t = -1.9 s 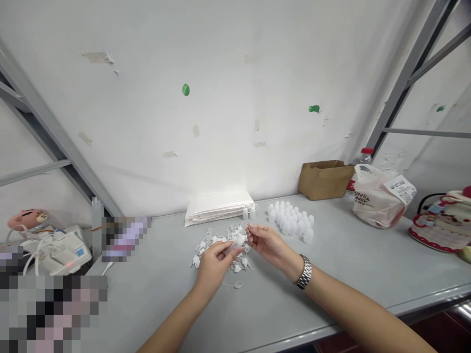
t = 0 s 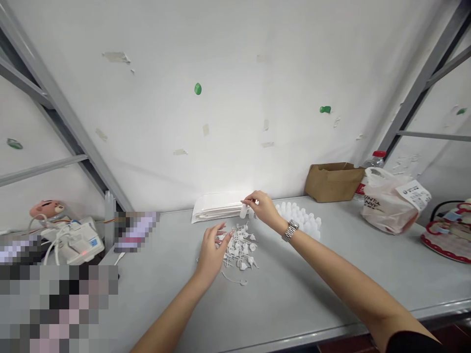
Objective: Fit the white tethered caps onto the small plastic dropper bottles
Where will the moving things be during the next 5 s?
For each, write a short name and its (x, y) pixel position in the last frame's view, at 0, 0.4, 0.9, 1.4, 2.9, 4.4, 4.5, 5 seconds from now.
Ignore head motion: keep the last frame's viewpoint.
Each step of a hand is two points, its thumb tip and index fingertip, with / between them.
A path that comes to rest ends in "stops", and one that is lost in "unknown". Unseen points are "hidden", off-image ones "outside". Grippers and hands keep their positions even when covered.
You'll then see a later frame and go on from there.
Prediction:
small translucent dropper bottle: (244, 211) (244, 216) (242, 216) (242, 215) (233, 214) stops
left hand: (229, 232)/(227, 223) (230, 234)/(230, 226) (228, 235)/(230, 228) (238, 243)/(233, 227) (222, 240)/(219, 238) (243, 244)/(239, 226) (246, 247)/(245, 237) (239, 240)/(238, 235)
right hand: (244, 201)/(244, 206) (241, 205)/(242, 210) (241, 206)/(241, 204) (244, 207)/(243, 210) (237, 237)/(236, 238) (250, 228)/(250, 229) (245, 233)/(245, 236) (271, 223)/(269, 223)

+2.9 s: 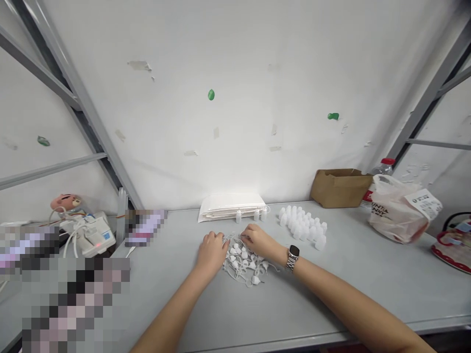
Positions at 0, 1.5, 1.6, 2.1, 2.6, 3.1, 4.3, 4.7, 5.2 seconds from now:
small translucent dropper bottle: hidden (252, 236) (249, 242) (242, 236) (243, 236) (247, 240) (246, 239) (243, 237) (235, 230)
left hand: (228, 240)/(224, 238) (249, 244)/(245, 227) (252, 247)/(251, 238) (245, 240)/(243, 236) (246, 240)/(244, 237) (250, 244)/(250, 241) (248, 237)/(247, 232) (245, 237)/(245, 228) (237, 232)/(235, 222)
right hand: (242, 238)/(241, 239) (257, 229)/(256, 230) (251, 234)/(251, 236) (275, 226)/(274, 226) (277, 228)/(275, 230) (255, 232)/(255, 235) (254, 234)/(248, 235) (256, 237)/(248, 236) (252, 239)/(250, 224)

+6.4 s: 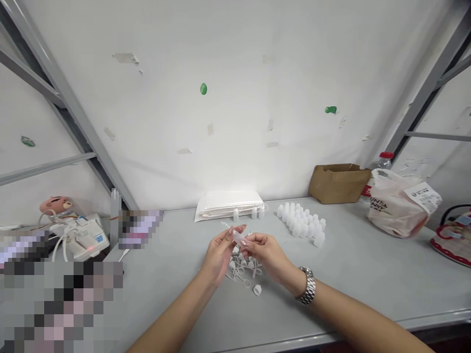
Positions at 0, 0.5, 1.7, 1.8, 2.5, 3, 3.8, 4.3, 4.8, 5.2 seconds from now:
small translucent dropper bottle: (240, 240) (241, 238) (242, 241) (242, 243) (217, 234) (221, 235) (241, 237) (241, 242) (241, 242) (243, 239)
white tethered cap: hidden hidden hidden hidden hidden (258, 240) (254, 226) (249, 234) stops
left hand: (233, 229)/(242, 230) (234, 229)/(241, 229) (237, 232)/(247, 236) (238, 230)/(247, 240) (217, 223)/(222, 224) (225, 231)/(225, 226) (241, 236)/(240, 230) (243, 239)/(243, 234) (247, 246)/(245, 236) (247, 242)/(243, 233)
right hand: (243, 242)/(243, 246) (240, 242)/(242, 242) (244, 243)/(247, 251) (246, 244)/(248, 251) (261, 244)/(255, 244) (261, 246)/(259, 246) (254, 228)/(254, 226) (251, 236)/(252, 234) (252, 237)/(258, 242) (254, 237)/(250, 229)

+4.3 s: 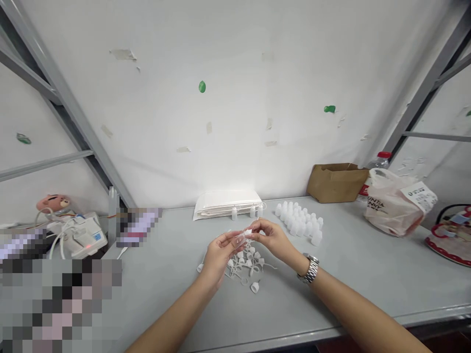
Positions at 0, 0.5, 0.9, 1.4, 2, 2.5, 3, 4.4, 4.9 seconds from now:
small translucent dropper bottle: (239, 240) (239, 241) (241, 237) (241, 239) (240, 238) (241, 238) (230, 235) (243, 239) (243, 239)
white tethered cap: (247, 232) (249, 235) (249, 232) (249, 236) (248, 234) (248, 231) (241, 242) (247, 234) (247, 235)
left hand: (242, 237)/(241, 232) (245, 245)/(243, 234) (245, 240)/(241, 231) (245, 242)/(242, 232) (243, 241)/(241, 230) (242, 239)/(242, 230) (230, 231)/(234, 226) (243, 238)/(244, 233) (244, 239)/(244, 233)
right hand: (249, 235)/(250, 233) (250, 236)/(256, 241) (252, 235)/(248, 228) (252, 232)/(250, 237) (250, 230)/(255, 245) (251, 227)/(256, 244) (245, 250)/(241, 239) (256, 223)/(256, 230) (256, 223)/(255, 232)

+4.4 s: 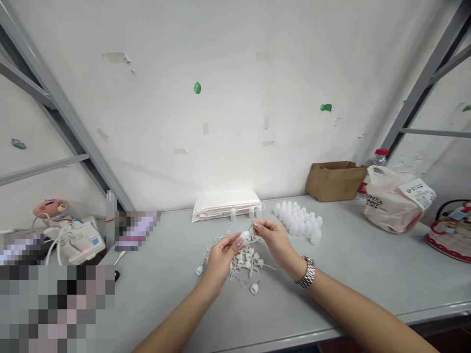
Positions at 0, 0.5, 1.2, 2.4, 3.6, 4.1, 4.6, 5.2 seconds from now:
small translucent dropper bottle: (241, 240) (242, 240) (243, 241) (215, 218) stops
white tethered cap: (245, 235) (246, 236) (246, 236) (215, 214) stops
small translucent dropper bottle: hidden hidden hidden hidden hidden (267, 228) (259, 234) (250, 236)
left hand: (242, 239)/(243, 234) (242, 240)/(243, 234) (244, 241)/(244, 236) (220, 220)/(216, 216) (214, 233)/(212, 234) (220, 246)/(216, 244) (220, 236)/(219, 237) (221, 238)/(221, 240)
right hand: (254, 224)/(254, 231) (254, 224)/(254, 232) (252, 226)/(253, 233) (259, 218)/(254, 224) (287, 212)/(290, 214) (265, 220)/(268, 225) (255, 237)/(260, 237) (246, 239)/(252, 240)

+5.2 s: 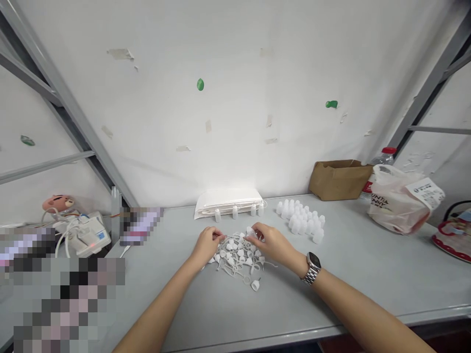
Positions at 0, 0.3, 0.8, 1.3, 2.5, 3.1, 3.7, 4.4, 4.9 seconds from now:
small translucent dropper bottle: (252, 233) (248, 234) (240, 239) (242, 238) (239, 235) (240, 235) (240, 237) (244, 239) (248, 222)
left hand: (223, 235)/(223, 237) (223, 226)/(220, 230) (233, 230)/(234, 230) (236, 232)/(237, 230) (231, 229)/(235, 225) (232, 229)/(236, 225) (232, 226)/(244, 232) (237, 231)/(242, 229) (232, 245)/(234, 244)
right hand: (248, 236)/(254, 238) (245, 239)/(250, 240) (240, 246)/(243, 246) (244, 243)/(246, 241) (240, 242)/(241, 238) (240, 239)/(240, 238) (246, 236)/(244, 245) (243, 241)/(243, 250) (253, 226)/(247, 232)

